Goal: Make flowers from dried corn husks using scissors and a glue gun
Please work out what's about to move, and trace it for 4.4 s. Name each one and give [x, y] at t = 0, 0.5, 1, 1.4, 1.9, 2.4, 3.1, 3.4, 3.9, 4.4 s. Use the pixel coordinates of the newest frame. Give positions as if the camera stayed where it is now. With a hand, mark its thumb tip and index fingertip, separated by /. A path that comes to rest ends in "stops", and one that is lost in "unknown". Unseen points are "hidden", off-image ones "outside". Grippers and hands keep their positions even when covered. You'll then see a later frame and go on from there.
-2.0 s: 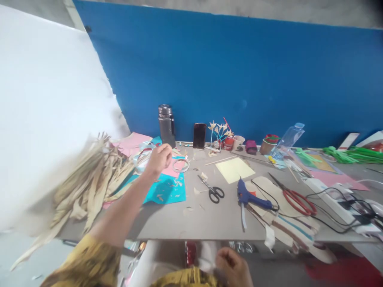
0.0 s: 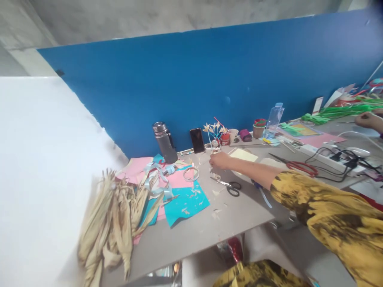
right hand: [215, 166]/[214, 168] [212, 176]/[213, 180] [235, 219]/[233, 230] [226, 217]/[232, 229] [226, 216]/[230, 226] [217, 206]/[220, 213] [230, 218]/[231, 227] [231, 222]/[233, 232] [233, 217]/[230, 221] [237, 219]/[229, 218]

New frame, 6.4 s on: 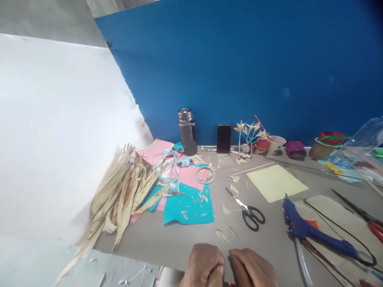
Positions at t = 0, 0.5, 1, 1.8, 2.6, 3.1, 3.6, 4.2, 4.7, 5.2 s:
left hand: [221, 267]/[222, 277] [223, 260]/[232, 263] [217, 264]/[220, 280] [215, 251]/[221, 257] [148, 198]/[152, 196] [149, 195]/[150, 200] unknown

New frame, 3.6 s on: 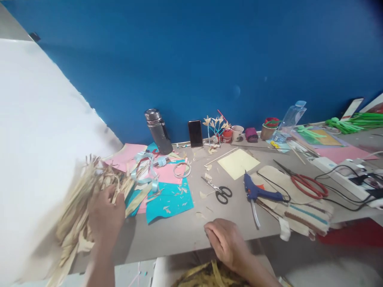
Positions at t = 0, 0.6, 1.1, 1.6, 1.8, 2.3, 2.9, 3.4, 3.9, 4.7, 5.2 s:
thin dried corn husk strip: [174, 157] [174, 157] [174, 157] [174, 157] [174, 157] [174, 157] [173, 153] [174, 147] [193, 195] [191, 201] [209, 189]
right hand: [210, 229]/[208, 235] [210, 230]/[209, 238] [210, 231]/[210, 240] [209, 231]/[209, 240] [210, 230]/[209, 239] [209, 231]/[208, 238] [209, 230]/[209, 240] [208, 229]/[207, 238] [200, 193]/[196, 195] [196, 202]/[194, 208] [211, 190]/[210, 194]

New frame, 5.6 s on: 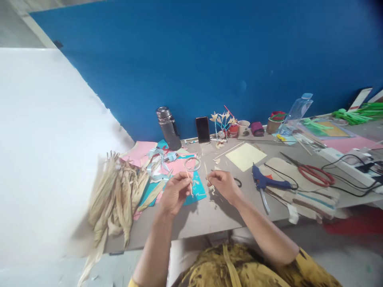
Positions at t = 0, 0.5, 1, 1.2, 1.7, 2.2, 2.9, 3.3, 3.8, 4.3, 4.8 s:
thin dried corn husk strip: [208, 177] [203, 177] [205, 180] [205, 182] [208, 189] [207, 188] [208, 186] [210, 192] [208, 193] [206, 188] [202, 190]
left hand: [193, 179]/[189, 180] [202, 174]/[201, 178] [206, 177]/[208, 178] [208, 179]/[209, 182] [209, 183]/[207, 188] [211, 185]/[203, 191] [214, 184]/[204, 190] [209, 181]/[208, 184] [209, 184]/[200, 187] [204, 176]/[201, 177] [197, 171]/[195, 175]
right hand: [210, 180]/[208, 184] [203, 179]/[205, 182] [205, 183]/[205, 191] [205, 184]/[205, 194] [205, 190]/[205, 199] [205, 191]/[207, 200] [206, 196]/[209, 202] [207, 198]/[213, 201] [207, 201]/[206, 207] [205, 200]/[208, 202] [208, 199]/[211, 203]

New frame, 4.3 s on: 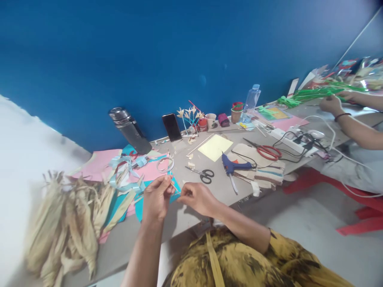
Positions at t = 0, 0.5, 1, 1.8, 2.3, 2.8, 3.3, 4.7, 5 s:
thin dried corn husk strip: [175, 190] [171, 193] [170, 187] [168, 193] [163, 192] [173, 192] [175, 193] [178, 202] [176, 205]
left hand: [171, 178]/[170, 180] [161, 174]/[161, 179] [156, 173]/[158, 176] [149, 194]/[153, 203] [170, 192]/[169, 200] [177, 190]/[173, 198] [173, 190]/[174, 191] [172, 194]/[175, 197] [171, 192]/[165, 199]
right hand: [178, 202]/[182, 202] [180, 200]/[184, 202] [180, 200]/[179, 205] [182, 193]/[181, 200] [172, 196]/[176, 207] [179, 203]/[180, 202] [179, 197]/[180, 205] [181, 210]/[185, 222] [180, 208]/[184, 218]

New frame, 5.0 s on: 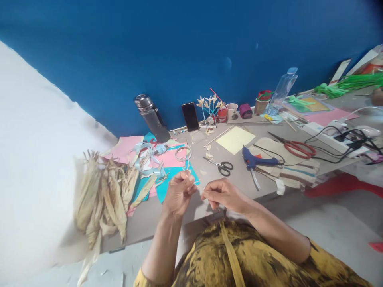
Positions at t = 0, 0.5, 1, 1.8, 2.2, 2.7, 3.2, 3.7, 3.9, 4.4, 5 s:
thin dried corn husk strip: [198, 191] [201, 191] [205, 188] [212, 180] [213, 181] [213, 184] [214, 181] [215, 184] [215, 184] [214, 182] [209, 183]
left hand: [194, 178]/[187, 184] [190, 182]/[193, 184] [188, 180]/[187, 178] [214, 185]/[210, 184] [219, 184]/[209, 178] [213, 184]/[207, 181] [214, 182]/[205, 176] [215, 185]/[206, 182] [216, 185]/[207, 183] [211, 183]/[211, 184] [213, 182]/[213, 188]
right hand: [202, 194]/[204, 203] [207, 198]/[209, 209] [208, 195]/[208, 202] [210, 180]/[212, 181] [216, 181]/[216, 187] [215, 188]/[217, 191] [216, 187]/[217, 190] [216, 186]/[217, 190] [216, 187]/[217, 191] [215, 186]/[216, 190] [210, 188]/[207, 189]

